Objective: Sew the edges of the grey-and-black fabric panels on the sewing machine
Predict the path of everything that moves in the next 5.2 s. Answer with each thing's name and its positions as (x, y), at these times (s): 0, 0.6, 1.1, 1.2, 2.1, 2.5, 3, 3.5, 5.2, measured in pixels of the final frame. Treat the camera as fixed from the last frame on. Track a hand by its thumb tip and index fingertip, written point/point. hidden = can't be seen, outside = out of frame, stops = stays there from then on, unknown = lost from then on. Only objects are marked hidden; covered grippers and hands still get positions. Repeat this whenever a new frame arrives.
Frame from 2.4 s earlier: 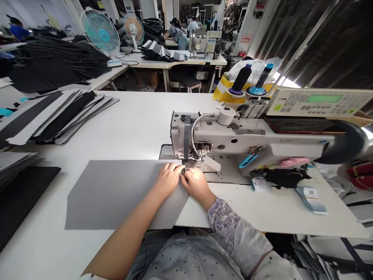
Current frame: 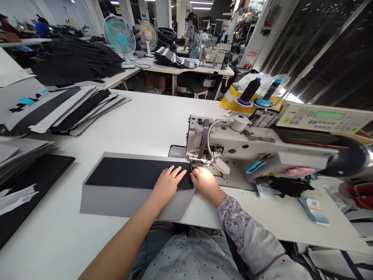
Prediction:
grey fabric panel: (137, 191) (136, 191) (143, 196) (144, 194) (141, 187) (144, 178) (148, 163) (149, 158) (140, 169)
black fabric strip: (140, 173) (137, 175) (149, 179) (149, 178) (145, 169) (147, 162) (151, 149) (152, 146) (142, 155)
dark sewing machine handwheel: (351, 158) (351, 158) (351, 158) (351, 158) (351, 158) (351, 158) (351, 158) (351, 158) (342, 159)
left hand: (174, 181)/(186, 172) (186, 190)/(187, 171) (96, 171)/(92, 173) (95, 170)/(93, 174) (185, 178)/(186, 166) (184, 172)/(194, 167) (182, 163)/(187, 163) (182, 165)/(184, 163) (166, 169)/(164, 160)
right hand: (191, 173)/(194, 180) (188, 177)/(193, 184) (165, 220)/(158, 217) (166, 220)/(158, 217) (197, 171)/(192, 168) (194, 173)/(190, 172) (194, 170)/(191, 168) (195, 169)/(191, 165) (344, 158)/(338, 157)

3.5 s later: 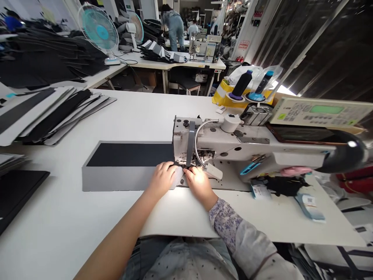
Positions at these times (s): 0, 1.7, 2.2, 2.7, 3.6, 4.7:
grey fabric panel: (133, 169) (123, 182) (110, 196) (105, 212) (105, 206) (105, 206)
black fabric strip: (135, 155) (126, 164) (116, 176) (115, 191) (113, 185) (113, 185)
blue thread snips: (251, 166) (251, 166) (251, 166) (251, 166) (240, 187) (195, 172)
left hand: (173, 171)/(176, 167) (156, 176)/(154, 166) (142, 189)/(140, 175) (125, 219)/(131, 197) (204, 190)/(200, 175) (187, 179)/(187, 171)
right hand: (187, 173)/(183, 169) (342, 154)/(335, 152) (223, 185)/(221, 179) (204, 170)/(204, 170) (236, 184)/(235, 181) (196, 170)/(197, 172)

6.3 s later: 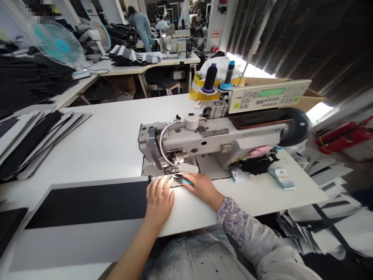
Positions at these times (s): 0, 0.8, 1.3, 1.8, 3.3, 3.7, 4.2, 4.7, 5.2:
blue thread snips: (184, 180) (262, 169) (273, 145) (275, 146) hidden (264, 152) (280, 190) (272, 145) hidden
left hand: (171, 190)/(170, 179) (199, 178)/(194, 169) unknown
right hand: (183, 183)/(181, 176) (274, 176)/(266, 168) (270, 141)/(266, 142) (277, 140)/(272, 143) (267, 145)/(265, 149) (262, 152)/(262, 149) (287, 174)/(274, 167) (272, 148)/(270, 148) (272, 145)/(271, 146)

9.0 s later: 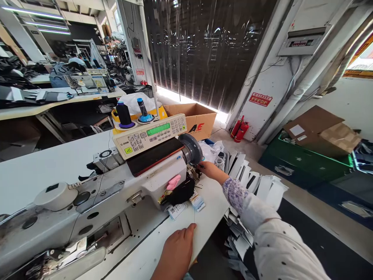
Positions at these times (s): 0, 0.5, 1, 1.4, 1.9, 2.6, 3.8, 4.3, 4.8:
blue thread snips: hidden hidden hidden (203, 164) (206, 165) (153, 277) hidden (123, 248) outside
left hand: (183, 239)/(193, 225) (184, 238)/(193, 225) (184, 239)/(193, 226) (185, 239)/(195, 226) (184, 242)/(196, 228) (122, 267)/(134, 249) outside outside outside/(87, 272)
right hand: (198, 165)/(195, 166) (197, 163)/(193, 162) (198, 165)/(196, 165) (207, 168)/(202, 163) (207, 170)/(203, 163) outside/(146, 277) (102, 266)/(96, 264) (122, 247)/(121, 244) outside

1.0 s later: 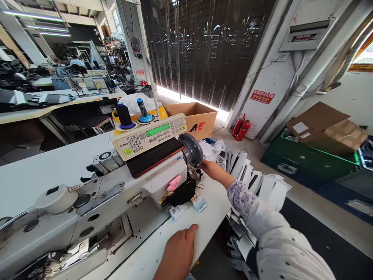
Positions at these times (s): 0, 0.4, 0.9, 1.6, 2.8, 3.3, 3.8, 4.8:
blue thread snips: hidden (203, 164) (207, 165) (153, 277) hidden (124, 248) outside (110, 250)
left hand: (184, 238)/(194, 226) (186, 239)/(195, 226) (184, 242)/(196, 228) (122, 268)/(134, 249) outside outside outside/(88, 271) outside
right hand: (198, 164)/(196, 165) (208, 167)/(203, 162) (208, 170)/(204, 162) outside/(146, 277) (103, 265)/(97, 263) (122, 246)/(122, 243) outside (103, 269)/(104, 257)

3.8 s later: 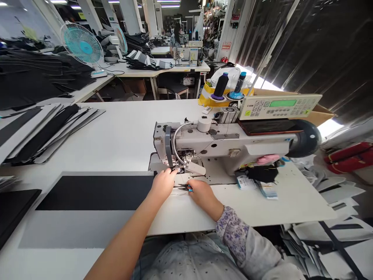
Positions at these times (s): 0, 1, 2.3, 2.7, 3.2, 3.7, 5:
grey fabric panel: (93, 212) (93, 212) (93, 212) (89, 216) (105, 220) (106, 216) (103, 222)
black fabric strip: (99, 193) (99, 193) (99, 193) (97, 195) (113, 198) (114, 196) (112, 200)
blue thread snips: (185, 187) (191, 169) (160, 169) (198, 175) (190, 190) (177, 183) (173, 196)
length of dark thread: hidden (141, 154) (130, 155) (117, 157) stops
left hand: (169, 179)/(177, 171) (134, 153)/(131, 158) (116, 151)/(114, 156) (128, 185)/(132, 176) (155, 207)/(161, 193) (156, 212)/(167, 205) (160, 223)/(169, 215)
right hand: (192, 189)/(188, 188) (187, 175)/(186, 170) (160, 173)/(162, 167) (195, 177)/(197, 172) (186, 193)/(185, 184) (181, 189)/(178, 180) (178, 201)/(175, 193)

